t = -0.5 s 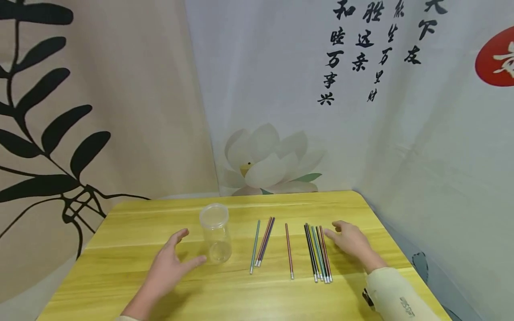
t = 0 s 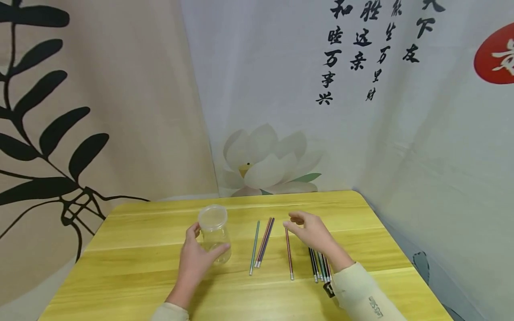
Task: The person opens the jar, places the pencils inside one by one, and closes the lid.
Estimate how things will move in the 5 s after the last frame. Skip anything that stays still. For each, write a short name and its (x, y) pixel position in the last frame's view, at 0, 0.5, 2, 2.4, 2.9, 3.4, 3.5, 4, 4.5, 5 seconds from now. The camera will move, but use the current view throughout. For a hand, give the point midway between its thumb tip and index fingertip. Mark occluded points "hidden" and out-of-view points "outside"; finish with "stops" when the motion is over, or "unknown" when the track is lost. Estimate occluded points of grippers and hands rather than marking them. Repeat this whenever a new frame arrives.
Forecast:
clear plastic jar: (216, 238) (216, 238) (227, 241) stops
translucent round jar lid: (213, 217) (213, 217) (225, 218) stops
left hand: (209, 233) (214, 232) (225, 234) stops
right hand: (281, 218) (256, 217) (221, 216) (222, 216) (222, 216) (222, 217) (222, 217) (222, 216) (223, 215) (223, 212)

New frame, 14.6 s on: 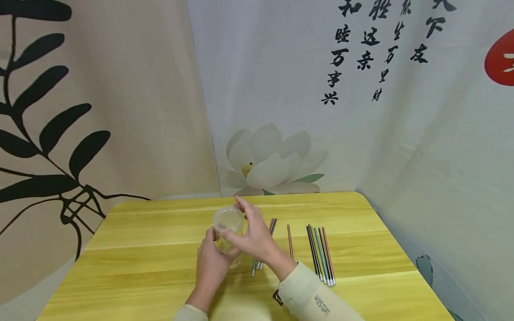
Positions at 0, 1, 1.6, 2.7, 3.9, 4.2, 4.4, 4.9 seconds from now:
translucent round jar lid: (228, 218) (228, 218) (268, 205) (337, 220) stops
right hand: (225, 213) (224, 213) (266, 199) (336, 214) (302, 216) (306, 222) (311, 225) (315, 229)

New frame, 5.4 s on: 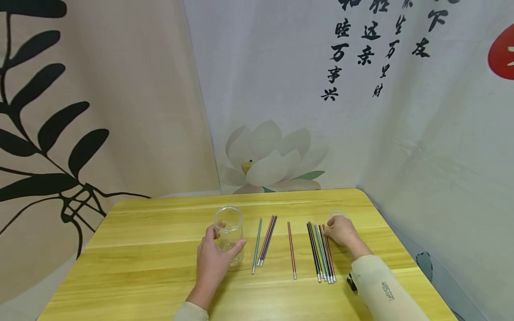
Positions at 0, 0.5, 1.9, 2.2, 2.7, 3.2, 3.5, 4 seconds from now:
red pencil: (329, 252) (329, 253) (335, 253) (335, 253) (336, 254) (337, 253) (335, 250) (325, 230)
right hand: (321, 228) (320, 229) (323, 229) (323, 229) (323, 229) (325, 233) (322, 226) (322, 205)

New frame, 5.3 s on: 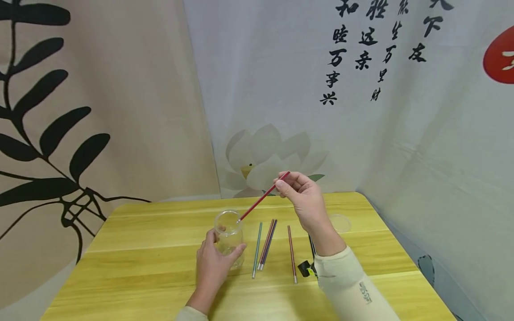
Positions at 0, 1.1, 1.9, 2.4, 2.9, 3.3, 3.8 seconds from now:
red pencil: (263, 197) (252, 204) (246, 209) (228, 233) (229, 241) stops
right hand: (273, 181) (259, 188) (249, 189) (224, 206) (222, 216) stops

